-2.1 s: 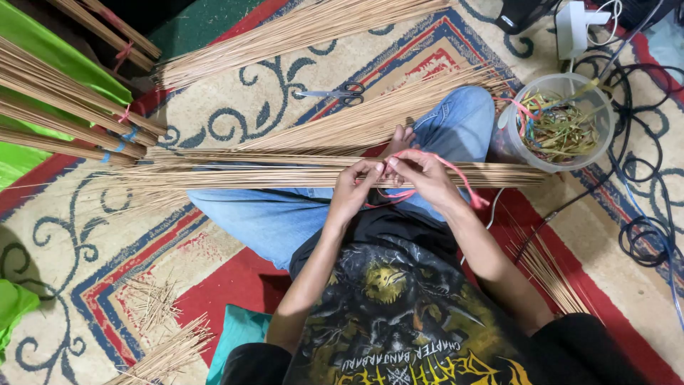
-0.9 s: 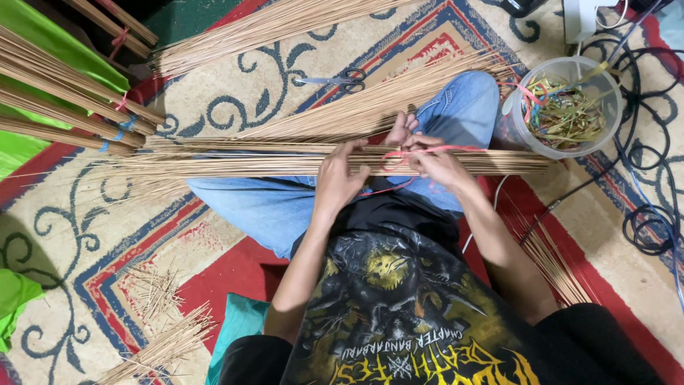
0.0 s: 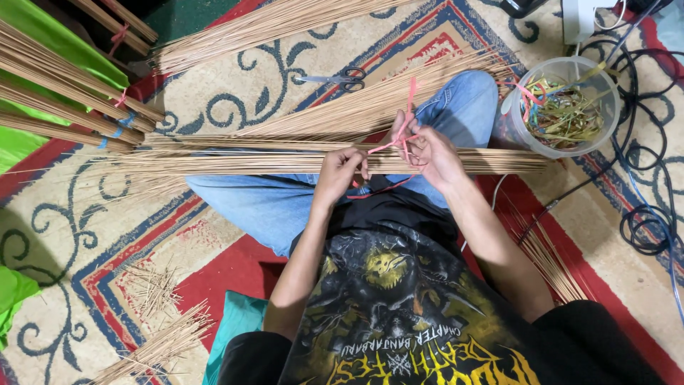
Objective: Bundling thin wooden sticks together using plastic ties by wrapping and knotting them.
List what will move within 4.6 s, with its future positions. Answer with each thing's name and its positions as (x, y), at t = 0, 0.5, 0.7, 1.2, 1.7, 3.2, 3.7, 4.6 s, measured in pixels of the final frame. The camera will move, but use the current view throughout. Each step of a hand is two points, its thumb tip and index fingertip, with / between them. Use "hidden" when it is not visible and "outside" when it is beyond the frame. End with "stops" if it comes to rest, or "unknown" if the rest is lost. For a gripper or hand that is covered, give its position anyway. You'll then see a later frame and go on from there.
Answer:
pink plastic tie: (391, 148) (384, 159) (380, 162) (385, 172) (377, 169) (382, 158) (387, 167) (382, 166)
left hand: (366, 154)/(372, 164) (383, 160)/(383, 155) (377, 157)/(376, 163) (390, 172)/(388, 179) (378, 167)/(370, 182) (378, 162)/(375, 171) (391, 171)/(392, 160) (378, 174)/(379, 173)
right hand: (413, 127)/(417, 137) (396, 136)/(401, 141) (392, 143)/(402, 141) (389, 179)/(382, 175) (409, 156)/(399, 155) (395, 154)/(393, 158) (391, 156)/(384, 156) (407, 149)/(404, 161)

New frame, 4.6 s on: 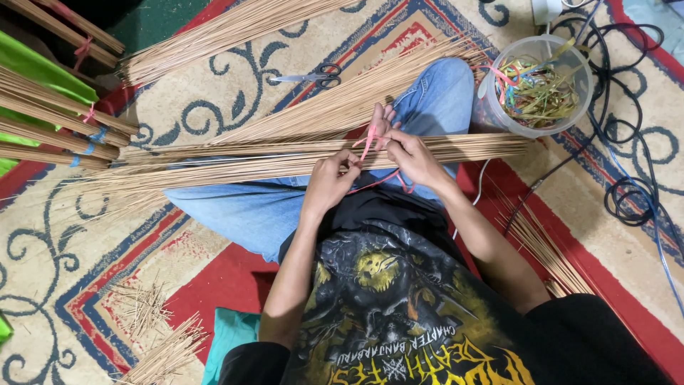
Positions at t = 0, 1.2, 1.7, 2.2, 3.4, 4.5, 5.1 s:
pink plastic tie: (362, 160) (364, 165) (402, 141) (449, 122) (472, 121) (464, 96) (394, 133)
pink plastic tie: hidden (420, 152) (439, 120) (512, 105) (553, 67) hidden hidden
left hand: (359, 168)/(360, 167) (370, 141)/(373, 146) (411, 106)/(415, 110) (457, 88)/(458, 96) (487, 93)/(489, 96) (430, 74)/(440, 94) (336, 74)/(374, 88)
right hand: (387, 141)/(384, 153) (408, 119)/(408, 104) (442, 107)/(438, 94) (521, 81)/(501, 93) (543, 86)/(546, 78) (500, 70)/(493, 73) (392, 143)/(391, 135)

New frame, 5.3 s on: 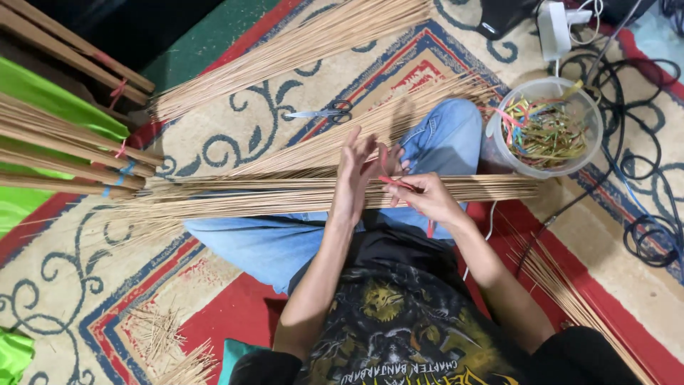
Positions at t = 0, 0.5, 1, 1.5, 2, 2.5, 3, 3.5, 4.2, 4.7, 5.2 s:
pink plastic tie: (404, 186) (368, 201) (385, 219) (382, 217) (379, 219) (374, 215) (361, 201) (368, 196) (367, 195) (320, 200) (308, 208)
left hand: (346, 147)/(358, 127) (348, 181)/(359, 188) (364, 188)/(369, 184) (365, 189)/(365, 184) (364, 190)/(362, 184) (367, 187)/(361, 180) (356, 184)/(354, 177) (359, 184)/(362, 179) (373, 185)/(375, 182) (281, 182)/(290, 178) (240, 199)/(247, 188)
right hand: (389, 188)/(387, 197) (369, 216)/(366, 206) (417, 164)/(408, 162) (375, 202)/(375, 190) (372, 207)/(372, 198) (371, 208)/(375, 195) (364, 215)/(357, 227) (370, 205)/(360, 203) (367, 207)/(363, 210) (375, 221)/(375, 232) (389, 221)/(394, 237)

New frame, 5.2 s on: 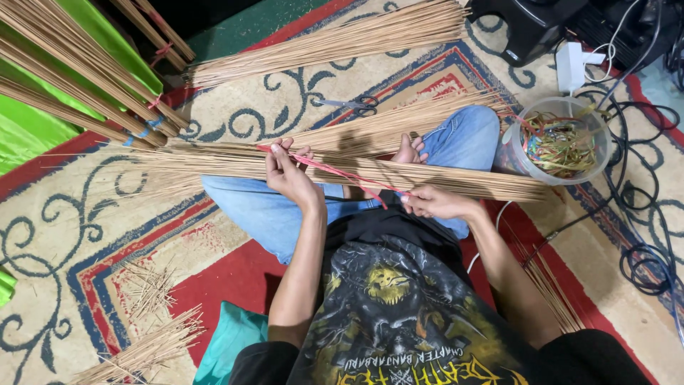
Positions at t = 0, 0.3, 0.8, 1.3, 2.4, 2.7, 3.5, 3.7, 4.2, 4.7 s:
pink plastic tie: (333, 171) (328, 170) (327, 169) (341, 168) (359, 172) (348, 170) (335, 173) (336, 172) stops
left hand: (274, 148)/(280, 142) (276, 151)/(282, 144) (279, 150)/(283, 144) (296, 147)/(299, 142) (332, 142)/(339, 138) (298, 144)/(305, 138) (277, 155)/(279, 148) (280, 154)/(281, 148) stops
right hand: (407, 199)/(409, 215) (409, 197)/(406, 203) (416, 196)/(404, 181) (385, 196)/(386, 206) (401, 203)/(384, 186) (399, 196)/(396, 201) (404, 195)/(398, 190) (404, 194)/(404, 185) (410, 196)/(409, 187) (414, 193)/(416, 185)

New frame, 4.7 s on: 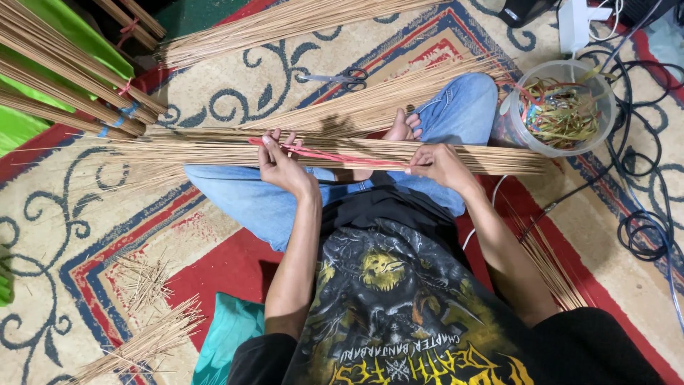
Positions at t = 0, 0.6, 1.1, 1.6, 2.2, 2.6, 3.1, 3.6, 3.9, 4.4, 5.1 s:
pink plastic tie: (330, 157) (334, 153) (340, 148) (363, 134) (480, 144) (483, 155) (484, 146) (483, 144) (481, 143) (494, 136) (434, 128)
pink plastic tie: hidden hidden hidden (417, 159) (618, 104) (589, 127) (623, 99) (599, 106) (586, 87) (577, 107) (577, 107)
left hand: (267, 139)/(267, 134) (265, 138)/(268, 133) (289, 137)/(292, 132) (307, 131)/(309, 128) (498, 100)/(501, 108) (510, 121)/(511, 127) (510, 112)/(511, 120) (509, 111)/(510, 117) (507, 109)/(508, 116) (519, 102)/(520, 98) (442, 102)/(445, 97)
right hand: (408, 174)/(409, 165) (410, 163)/(408, 157) (384, 162)/(379, 149) (428, 141)/(421, 158) (609, 102)/(581, 108) (559, 120)/(584, 105) (598, 116)/(611, 100) (587, 113)/(589, 104) (562, 107)/(552, 115) (562, 118)/(585, 115) (443, 97)/(441, 89)

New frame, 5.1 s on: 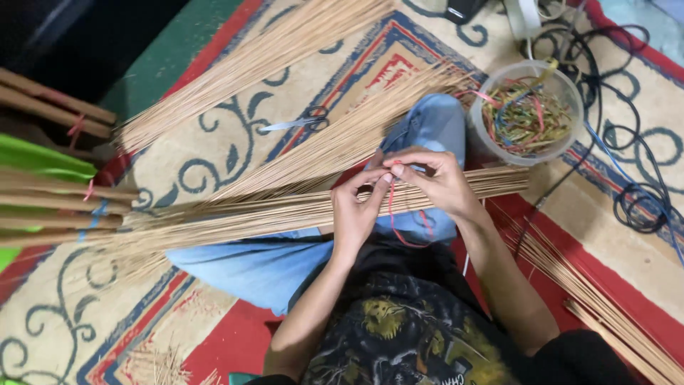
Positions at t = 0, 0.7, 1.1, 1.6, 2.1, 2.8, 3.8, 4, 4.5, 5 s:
pink plastic tie: (391, 203) (354, 282) (349, 278) (355, 266) (355, 266) (349, 264) (334, 227) (335, 228) (340, 238) (342, 230)
left hand: (391, 177)/(393, 172) (346, 270)/(348, 267) (355, 269)/(350, 258) (348, 257)/(347, 254) (343, 258)/(345, 250) (333, 236)/(337, 235) (295, 227)/(302, 220) (299, 225)/(309, 221) (311, 217)/(320, 218) (305, 217)/(318, 207)
right hand: (392, 170)/(388, 162) (356, 248)/(361, 234) (354, 245)/(352, 233) (357, 246)/(366, 228) (355, 242)/(369, 226) (348, 232)/(371, 224) (363, 195)/(349, 182) (344, 206)/(342, 213) (341, 231)/(337, 222) (340, 227)/(338, 218)

